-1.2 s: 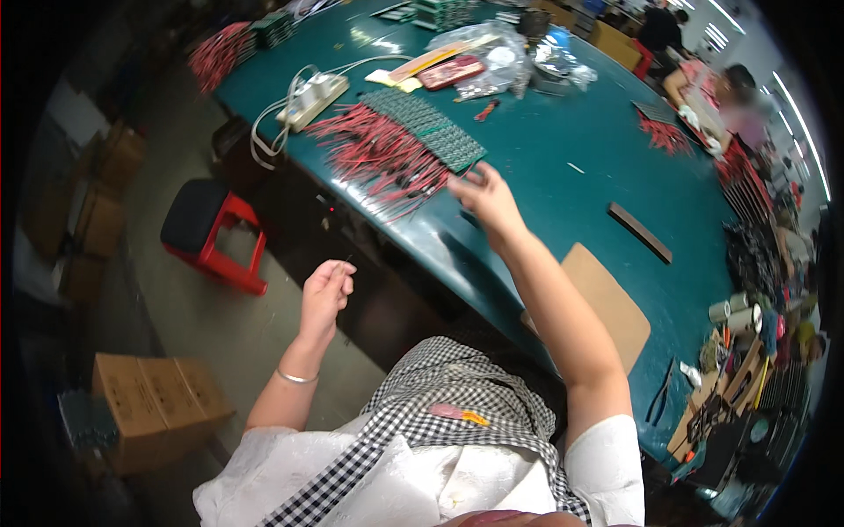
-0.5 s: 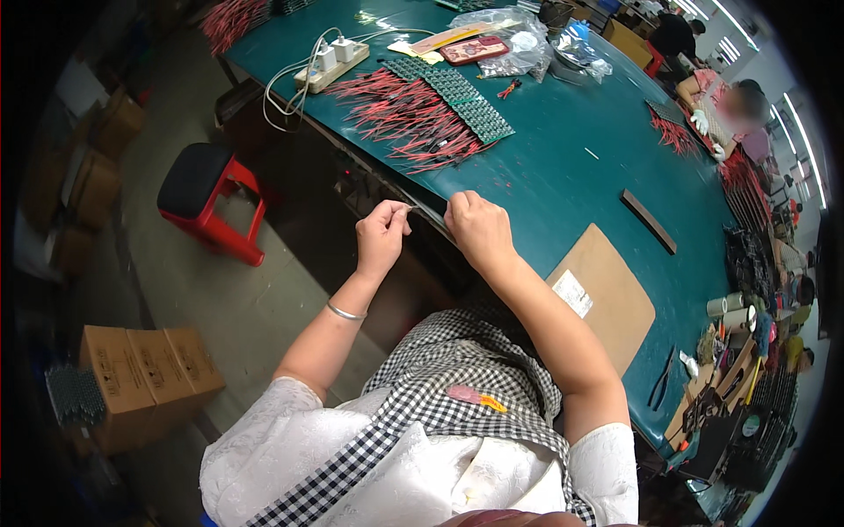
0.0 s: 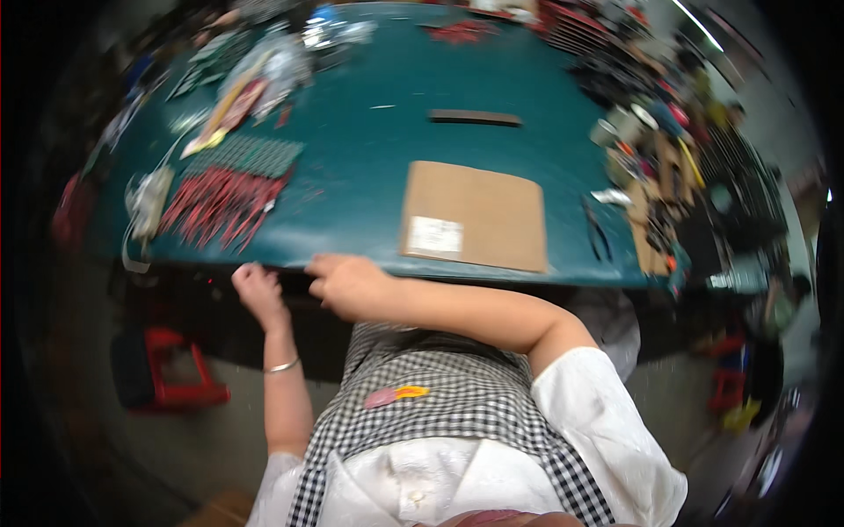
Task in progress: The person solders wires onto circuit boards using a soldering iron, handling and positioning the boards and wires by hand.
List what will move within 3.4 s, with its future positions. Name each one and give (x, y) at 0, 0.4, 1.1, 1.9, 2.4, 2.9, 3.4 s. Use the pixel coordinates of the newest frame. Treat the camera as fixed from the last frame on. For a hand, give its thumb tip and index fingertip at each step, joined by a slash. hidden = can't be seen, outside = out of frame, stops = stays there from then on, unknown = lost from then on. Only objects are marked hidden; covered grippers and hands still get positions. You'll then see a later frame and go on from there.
black oblong object: hidden (682, 188) (682, 188) (682, 188) (682, 188) (681, 183) (701, 147)
left hand: (257, 262)/(257, 264) (255, 264)/(250, 260) (477, 206)/(487, 194) (501, 270)/(513, 270) (433, 249)/(443, 230) (435, 267)/(442, 238) (497, 225)/(498, 184)
right hand: (327, 300)/(327, 291) (433, 337)/(427, 320) (578, 473)/(582, 470) (572, 440)/(578, 438) (677, 227)/(682, 223) (672, 181)/(673, 190) (699, 159)/(713, 147)

